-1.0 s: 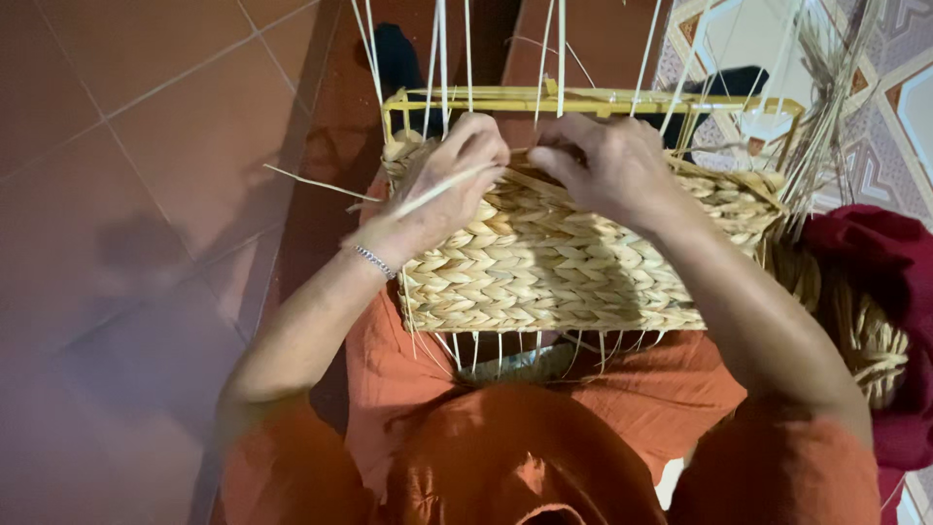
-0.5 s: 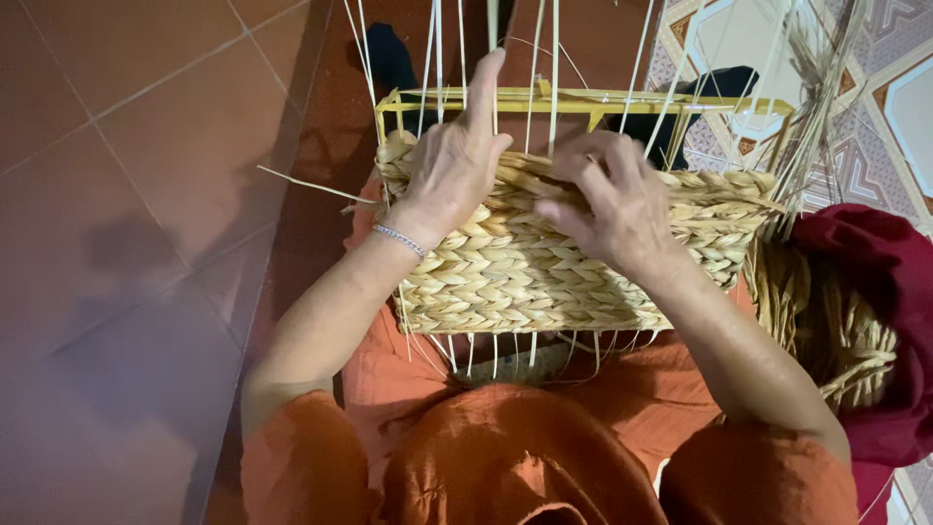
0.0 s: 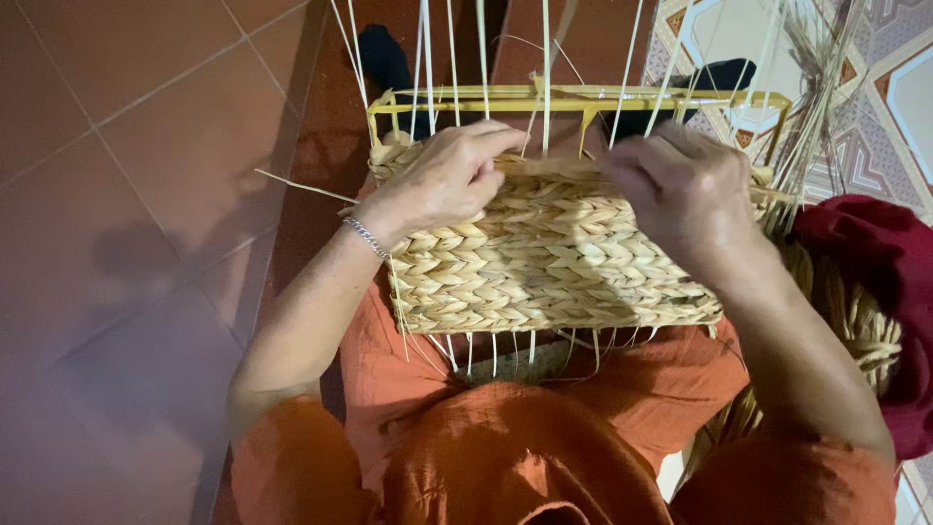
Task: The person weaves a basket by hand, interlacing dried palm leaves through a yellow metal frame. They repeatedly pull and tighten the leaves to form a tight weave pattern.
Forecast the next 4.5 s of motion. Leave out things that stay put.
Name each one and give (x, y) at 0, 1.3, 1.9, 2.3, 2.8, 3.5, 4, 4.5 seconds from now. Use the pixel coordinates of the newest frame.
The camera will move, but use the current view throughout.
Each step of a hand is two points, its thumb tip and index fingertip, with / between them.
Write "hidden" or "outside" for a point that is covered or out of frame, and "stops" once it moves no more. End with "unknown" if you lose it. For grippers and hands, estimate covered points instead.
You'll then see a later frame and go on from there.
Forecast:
dried palm leaf strand: hidden hidden hidden (772, 323) (703, 199) (687, 227) (716, 220) (708, 197)
left hand: (492, 170)/(518, 145) (485, 144)/(485, 137) (490, 148)/(487, 138) (500, 147)/(496, 138) (492, 173)/(491, 171) (497, 159)/(494, 151) (508, 148)/(514, 155) (523, 196)/(540, 164)
right hand: (605, 149)/(603, 158) (886, 216)/(876, 217) (759, 276)/(762, 275) (800, 251)/(801, 245) (658, 181)/(655, 182) (547, 166)/(560, 162) (584, 218)/(601, 196) (589, 157)/(583, 148)

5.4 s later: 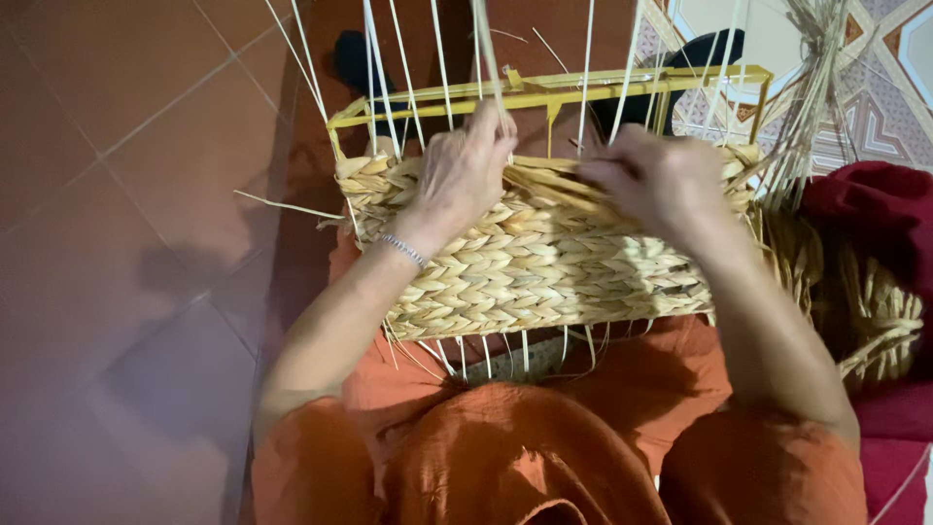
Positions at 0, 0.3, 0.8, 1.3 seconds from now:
dried palm leaf strand: (641, 197) (683, 203) (693, 199) (698, 158)
left hand: (505, 136)/(500, 128) (504, 131)/(498, 73) (502, 160)/(531, 138) (517, 153)/(517, 137)
right hand: (594, 158)/(608, 162) (801, 174)/(812, 175) (626, 212)/(640, 185) (714, 168)/(735, 142)

